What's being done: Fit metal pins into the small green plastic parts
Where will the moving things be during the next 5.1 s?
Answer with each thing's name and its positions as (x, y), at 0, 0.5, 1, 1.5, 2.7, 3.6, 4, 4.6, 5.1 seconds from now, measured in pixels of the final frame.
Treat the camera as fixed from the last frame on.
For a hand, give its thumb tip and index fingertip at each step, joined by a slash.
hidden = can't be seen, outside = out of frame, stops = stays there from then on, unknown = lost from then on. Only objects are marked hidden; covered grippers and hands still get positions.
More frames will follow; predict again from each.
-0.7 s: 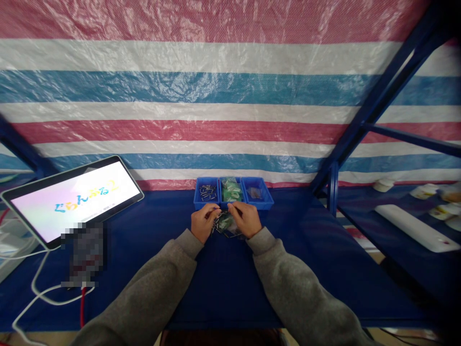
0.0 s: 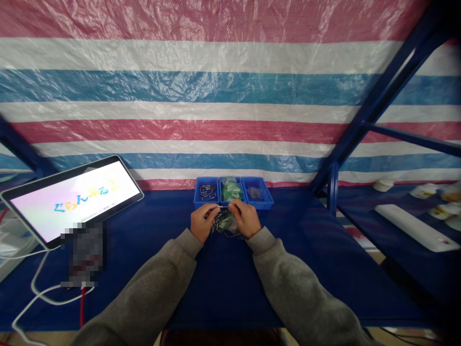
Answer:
right hand: (230, 206)/(230, 210) (227, 209)/(228, 213) (227, 209)/(229, 218) (226, 209)/(232, 219) (228, 207)/(234, 219) (229, 207)/(228, 211) (224, 213)/(222, 212) (228, 208)/(228, 215) (226, 209)/(226, 217)

